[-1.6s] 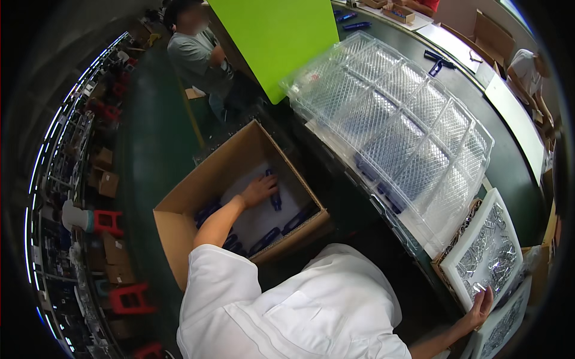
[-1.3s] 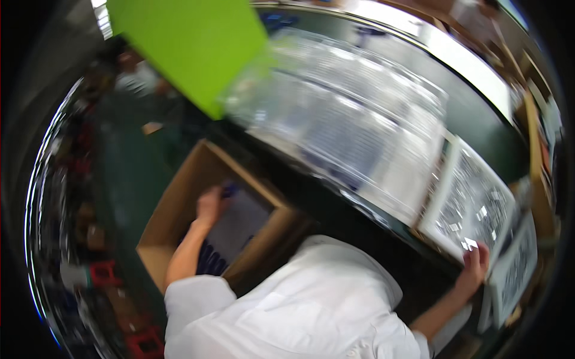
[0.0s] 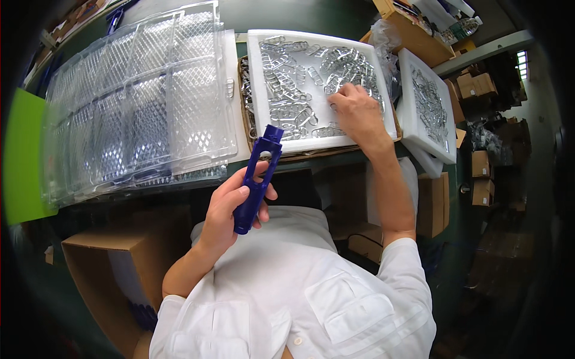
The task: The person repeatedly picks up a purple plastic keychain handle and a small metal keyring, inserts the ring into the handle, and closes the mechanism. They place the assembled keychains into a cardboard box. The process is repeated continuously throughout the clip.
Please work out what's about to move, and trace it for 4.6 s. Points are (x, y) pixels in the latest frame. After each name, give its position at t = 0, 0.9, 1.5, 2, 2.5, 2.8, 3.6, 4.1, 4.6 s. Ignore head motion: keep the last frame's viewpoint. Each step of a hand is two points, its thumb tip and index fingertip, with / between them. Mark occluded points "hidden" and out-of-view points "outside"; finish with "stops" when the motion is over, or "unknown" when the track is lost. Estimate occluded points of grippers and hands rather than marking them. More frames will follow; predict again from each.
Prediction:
purple plastic handle: (258, 180) (272, 174) (279, 174) (274, 175) (280, 173) (287, 169) (311, 186) (318, 191) (312, 187)
oval metal ring insert: (334, 101) (285, 174) (278, 174) (271, 175) (275, 175) (283, 175) (318, 181) (322, 191) (311, 192)
left hand: (245, 188)/(264, 164) (262, 192)/(271, 160) (266, 194)/(277, 165) (262, 193)/(273, 167) (272, 180)/(280, 185) (276, 184)/(284, 173) (297, 216)/(295, 187) (298, 216)/(305, 202) (292, 215)/(297, 199)
right hand: (340, 105)/(336, 101) (298, 167)/(294, 156) (293, 167)/(295, 159) (289, 163)/(291, 152) (278, 172)/(290, 152) (291, 162)/(304, 140) (319, 171)/(337, 152) (325, 177)/(342, 159) (331, 191)/(336, 145)

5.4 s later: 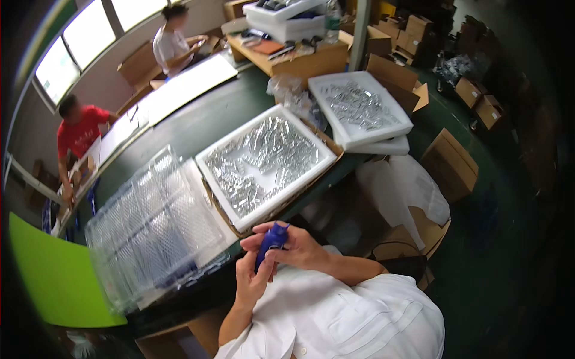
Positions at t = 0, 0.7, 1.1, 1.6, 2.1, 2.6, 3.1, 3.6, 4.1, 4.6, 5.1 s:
purple plastic handle: (271, 244) (262, 228) (265, 222) (279, 219) (286, 231) (288, 250) (286, 251) (289, 254) (284, 254) (284, 259) (284, 248)
oval metal ring insert: (274, 249) hidden hidden hidden (290, 236) (292, 255) (289, 255) (292, 259) (284, 259) (287, 256) (288, 246)
left hand: (269, 254)/(272, 253) (263, 244)/(267, 238) (265, 234)/(271, 229) (273, 236)/(280, 233) (279, 248)/(272, 226) (277, 257)/(272, 239) (277, 254)/(277, 248) (280, 257)/(280, 261) (269, 257)/(282, 259) (261, 262)/(281, 253) (271, 274)/(256, 248)
right hand: (269, 254)/(256, 232) (259, 238)/(255, 222) (263, 227)/(255, 214) (271, 229)/(265, 212) (275, 244)/(268, 222) (275, 252)/(267, 231) (278, 248)/(267, 232) (282, 251)/(270, 233) (274, 248)/(263, 234) (274, 240)/(264, 230) (275, 240)/(267, 218)

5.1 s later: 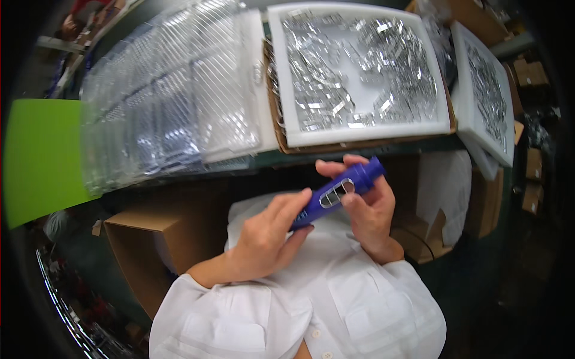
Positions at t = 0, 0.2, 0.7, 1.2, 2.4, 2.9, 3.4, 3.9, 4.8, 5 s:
purple plastic handle: (332, 195) (238, 79) (133, 26) stops
oval metal ring insert: (337, 193) (232, 62) outside hidden hidden hidden hidden hidden hidden hidden
purple plastic handle: hidden hidden hidden hidden (229, 245) (174, 231) (182, 226) (178, 245) (319, 176) (318, 173)
oval metal ring insert: hidden hidden hidden hidden (416, 67) (419, 87) (416, 101) (336, 143) (301, 187) (298, 184)
left hand: (303, 230)/(307, 191) (213, 130)/(200, 77) outside (116, 240)/(117, 238) (218, 255)/(208, 252) (165, 244)/(158, 237) (171, 228)/(165, 232) (152, 262)/(159, 232) (285, 208)/(303, 179) (287, 203)/(300, 178)
right hand: (343, 200)/(344, 154) (358, 197)/(365, 134) (397, 176)/(405, 153) (356, 45)/(353, 31) (423, 76)/(424, 66) (425, 96)/(428, 86) (422, 108)/(422, 97) (339, 143)/(342, 127) (307, 178)/(314, 177) (304, 174)/(307, 165)

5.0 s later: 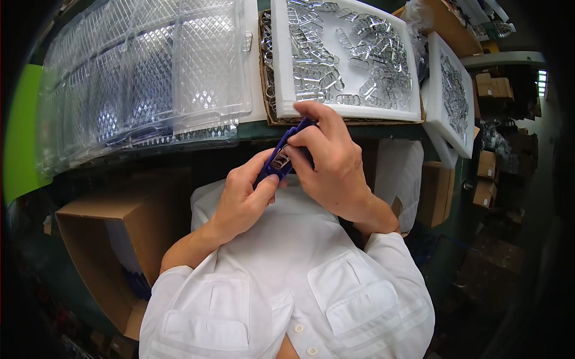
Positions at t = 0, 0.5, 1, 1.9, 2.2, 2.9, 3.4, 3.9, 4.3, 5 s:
purple plastic handle: (282, 156) (287, 152) (285, 164) (274, 143) (222, 42) outside stops
oval metal ring insert: (280, 160) (282, 158) (286, 156) (278, 135) (224, 28) outside stops
purple plastic handle: hidden hidden hidden hidden hidden hidden (156, 223) (152, 213) (157, 213) (125, 228)
oval metal ring insert: hidden hidden hidden hidden hidden hidden hidden (397, 29) (393, 51) (389, 101)
left hand: (270, 179)/(282, 153) (279, 160)/(288, 165) (274, 172)/(297, 164) (284, 182)/(284, 143) (261, 39)/outside (87, 2)/outside (118, 267)/(117, 260) (171, 216)/(161, 218) (170, 219)/(161, 205) (128, 226)/(123, 216)
right hand: (294, 146)/(301, 135) (291, 148)/(294, 129) (309, 144)/(309, 129) (356, 167)/(363, 137) (368, 146)/(374, 125) (387, 71)/(390, 57) (358, 33)/(352, 23) (393, 33)/(389, 23) (395, 59)/(397, 50) (396, 112)/(399, 108)

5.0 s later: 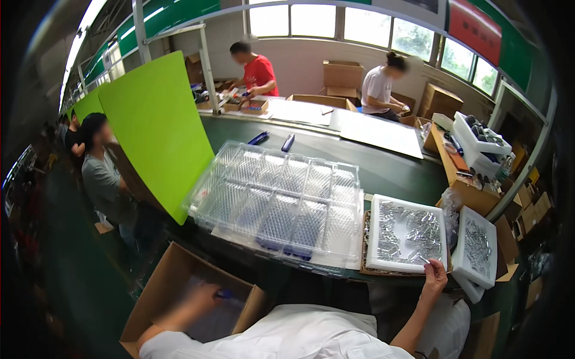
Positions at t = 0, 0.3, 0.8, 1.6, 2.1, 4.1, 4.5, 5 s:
purple plastic handle: (223, 294) (197, 252) (422, 256) (407, 273) (402, 270) (411, 278) (415, 274) (418, 274)
oval metal ring insert: (424, 260) (417, 247) (432, 256) (410, 269) (400, 270) (412, 279) (415, 275) (418, 277)
left hand: (217, 297)/(220, 288) (190, 257)/(207, 250) (411, 255)/(414, 259) (391, 279)/(401, 280) (386, 280)/(394, 279) (390, 296)/(400, 274) (396, 296)/(404, 277) (395, 296)/(409, 279)
right hand: (428, 266)/(429, 263) (422, 249)/(425, 243) (434, 258)/(438, 253) (415, 270)/(419, 269) (405, 270)/(410, 271) (413, 280)/(415, 272) (419, 276)/(418, 267) (419, 273)/(420, 263)

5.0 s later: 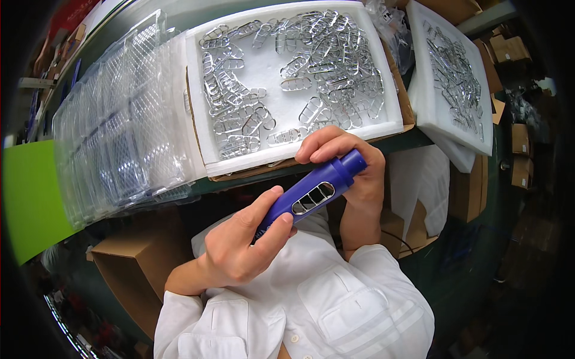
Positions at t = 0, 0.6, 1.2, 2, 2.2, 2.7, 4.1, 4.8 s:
purple plastic handle: (308, 196) (197, 7) outside hidden hidden hidden hidden hidden
oval metal ring insert: (313, 198) outside outside hidden hidden hidden hidden hidden
purple plastic handle: hidden hidden hidden (191, 239) (192, 236) (168, 253) (217, 184) (219, 193)
oval metal ring insert: hidden hidden hidden (321, 66) (325, 64) (336, 58) (245, 178) (208, 201)
left hand: (285, 227)/(287, 213) (181, 35)/(182, 7) (65, 193)/(59, 177) (196, 257)/(191, 254) (201, 253)/(195, 251) (166, 265)/(170, 261) (195, 193)/(221, 175) (219, 219)/(226, 190)
right hand: (320, 180)/(314, 157) (329, 154)/(330, 145) (329, 69)/(319, 57) (321, 70)/(324, 67) (330, 61)/(336, 56) (336, 65)/(340, 47) (256, 171)/(248, 154) (216, 193)/(217, 193)

